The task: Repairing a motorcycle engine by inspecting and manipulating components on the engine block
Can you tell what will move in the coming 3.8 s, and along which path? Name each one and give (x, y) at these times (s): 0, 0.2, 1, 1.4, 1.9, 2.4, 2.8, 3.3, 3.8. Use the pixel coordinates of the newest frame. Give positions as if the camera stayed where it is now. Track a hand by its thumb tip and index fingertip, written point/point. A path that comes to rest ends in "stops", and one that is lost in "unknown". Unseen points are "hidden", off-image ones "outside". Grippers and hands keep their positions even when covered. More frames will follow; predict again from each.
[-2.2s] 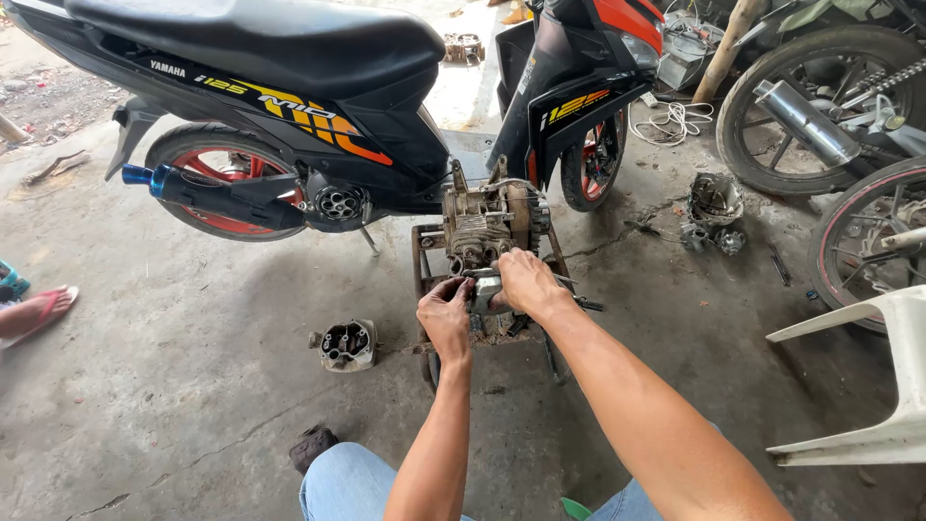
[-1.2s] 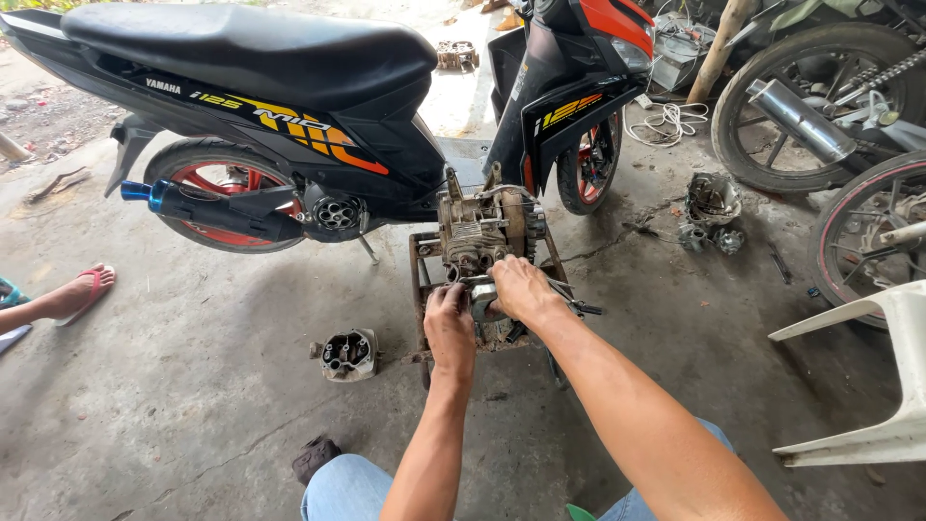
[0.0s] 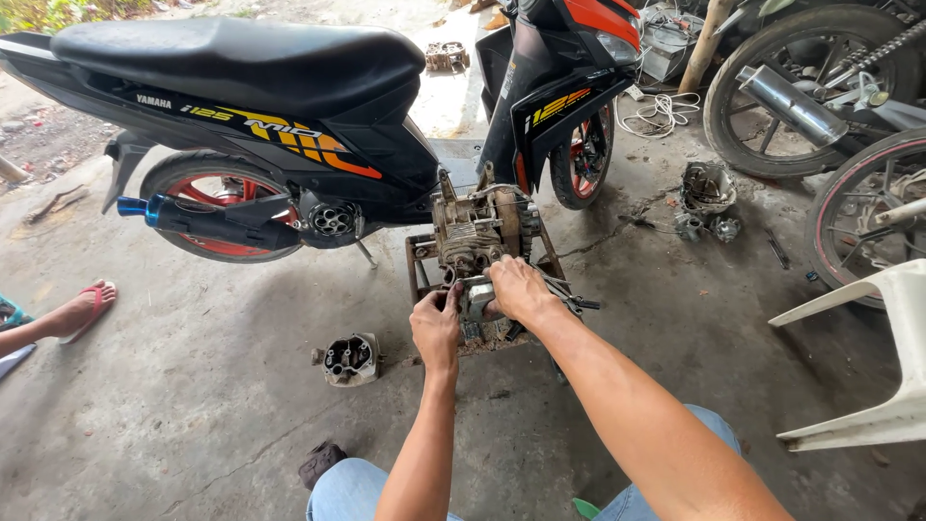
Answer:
left hand: (458, 285)/(462, 300) (458, 282)/(465, 304) (474, 279)/(461, 285) (495, 299)/(444, 273) (473, 307)/(452, 279) (475, 308)/(451, 280) (479, 305)/(457, 279) (465, 297)/(459, 280) (455, 332)/(454, 277)
right hand: (491, 307)/(490, 280) (495, 306)/(491, 280) (495, 304)/(493, 277) (489, 274)/(492, 268) (461, 286)/(464, 290) (471, 282)/(473, 281) (468, 297)/(472, 294) (462, 294)/(471, 294) (464, 289)/(475, 294)

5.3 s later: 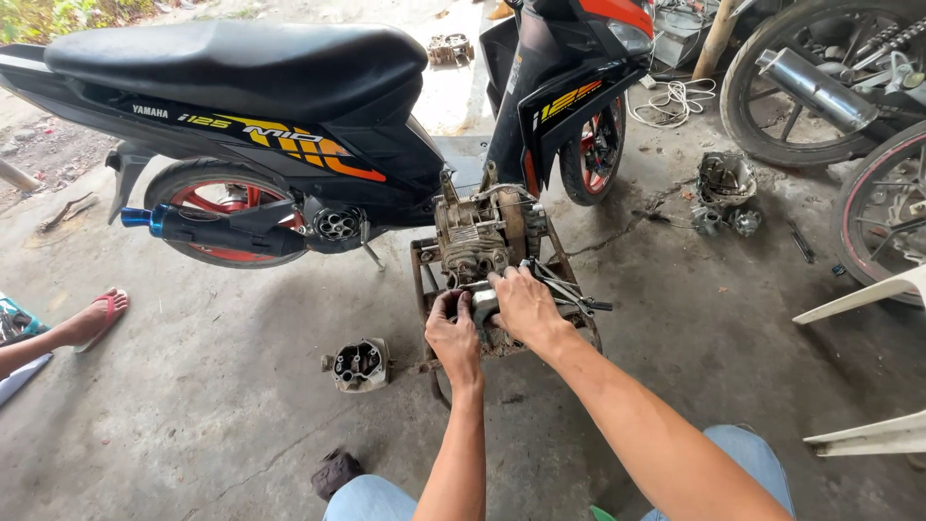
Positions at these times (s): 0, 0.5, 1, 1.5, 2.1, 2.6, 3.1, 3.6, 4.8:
right hand: (501, 317)/(493, 282) (494, 318)/(497, 272) (527, 319)/(499, 270) (523, 314)/(498, 270) (522, 314)/(498, 268) (524, 315)/(497, 268) (523, 313)/(497, 267) (521, 314)/(496, 267) (518, 307)/(497, 264)

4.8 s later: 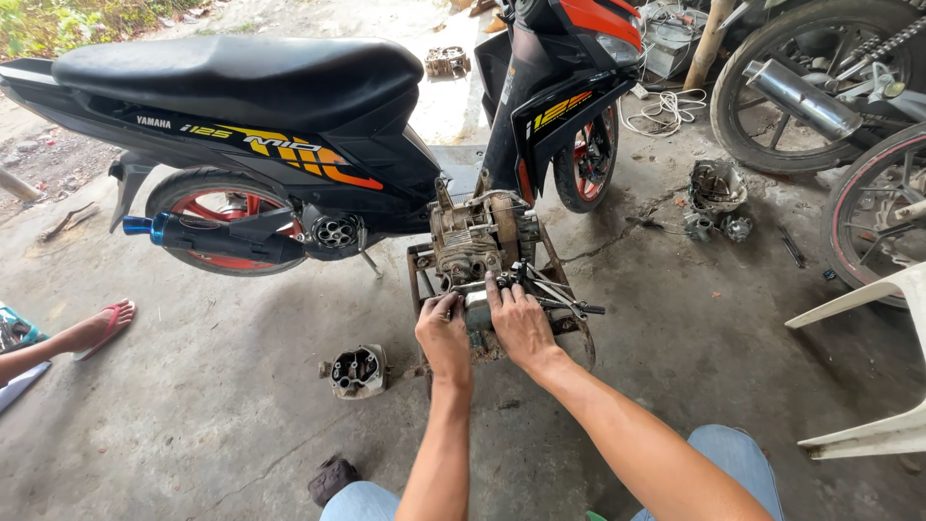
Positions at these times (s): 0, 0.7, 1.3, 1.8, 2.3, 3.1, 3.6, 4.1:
right hand: (511, 313)/(490, 270) (508, 315)/(488, 272) (507, 315)/(488, 270) (501, 322)/(489, 271) (495, 334)/(487, 279) (468, 297)/(475, 293) (473, 299)/(479, 293) (476, 304)/(474, 292)

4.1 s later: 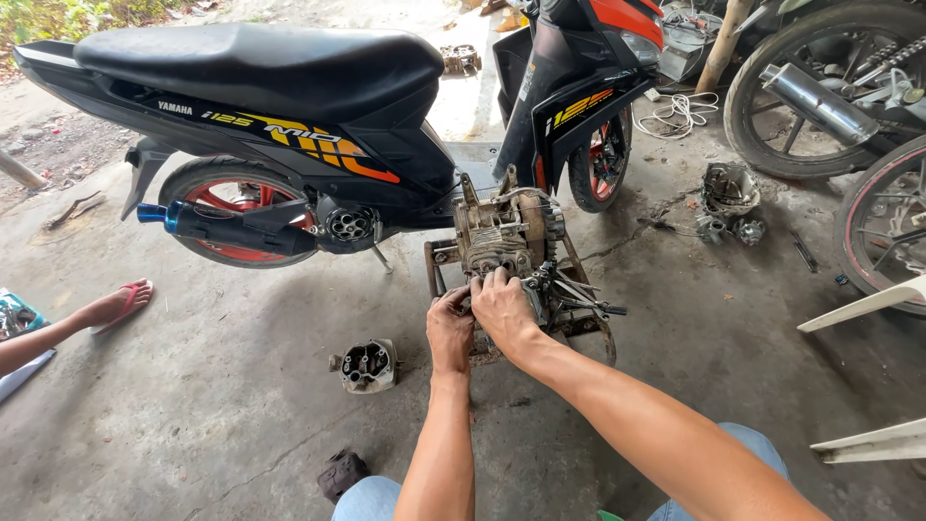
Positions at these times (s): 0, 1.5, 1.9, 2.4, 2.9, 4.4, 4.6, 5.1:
silver metal wrench: hidden (485, 287) (515, 280) (514, 278) (507, 283) hidden hidden hidden
right hand: (495, 298)/(494, 287) (497, 284)/(506, 276) (527, 283)/(543, 275) (530, 272)/(537, 285) (513, 277)/(529, 277) (493, 288)/(494, 294) (491, 288)/(490, 289) (486, 291)/(493, 289)

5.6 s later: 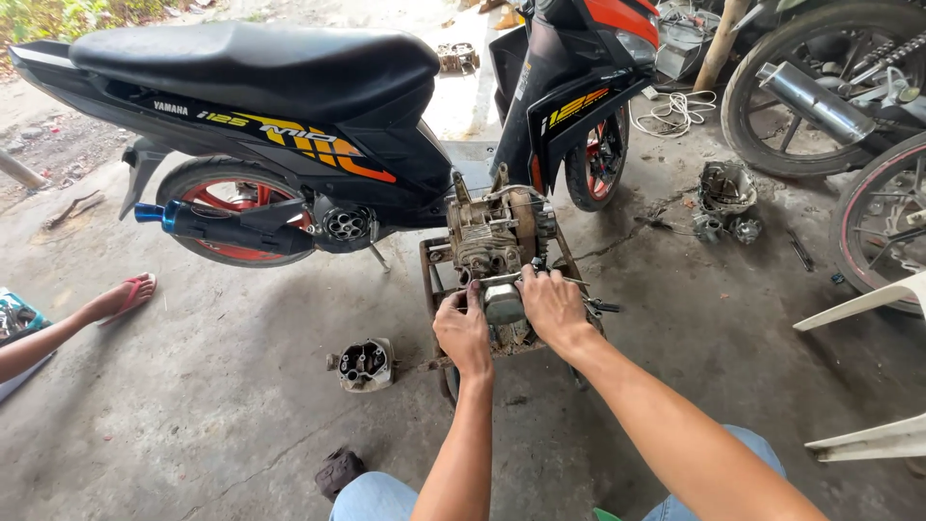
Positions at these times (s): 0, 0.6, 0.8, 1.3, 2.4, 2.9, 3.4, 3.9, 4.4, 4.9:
silver metal wrench: (509, 276) (509, 283) (507, 278) (506, 281) (500, 283) (494, 282) (492, 280) (490, 281) (489, 280) (496, 286)
left hand: (472, 285)/(473, 294) (483, 291)/(476, 294) (474, 287)/(473, 302) (477, 290)/(479, 304) (472, 288)/(475, 305) (476, 289)/(469, 294) (477, 288)/(477, 296) (473, 285)/(474, 294) (476, 286)/(472, 295) (504, 287)/(499, 270)
right hand: (520, 281)/(531, 270) (520, 276)/(531, 288) (512, 280)/(537, 272) (520, 275)/(526, 294) (502, 303)/(513, 285) (520, 294)/(509, 287) stops

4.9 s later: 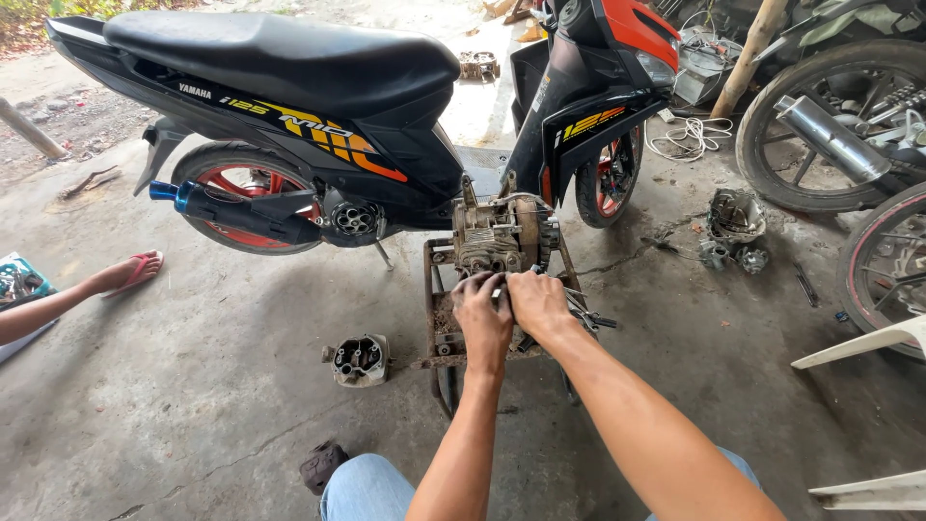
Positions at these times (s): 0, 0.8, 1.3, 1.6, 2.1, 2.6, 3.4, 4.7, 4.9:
silver metal wrench: (499, 291) (549, 355) (547, 343) (543, 341) (544, 340) (543, 342) (534, 342) (525, 341) (525, 342)
left hand: (507, 293)/(504, 275) (512, 303)/(507, 299) (509, 292)/(506, 294) (509, 293)/(508, 297) stops
right hand: (523, 295)/(516, 296) (551, 332)/(547, 337) (534, 344)/(536, 334) (531, 337)/(538, 331) (530, 334)/(537, 331) (533, 333)/(533, 346) (527, 330)/(518, 341) (536, 327)/(522, 332) (531, 330)/(523, 334)

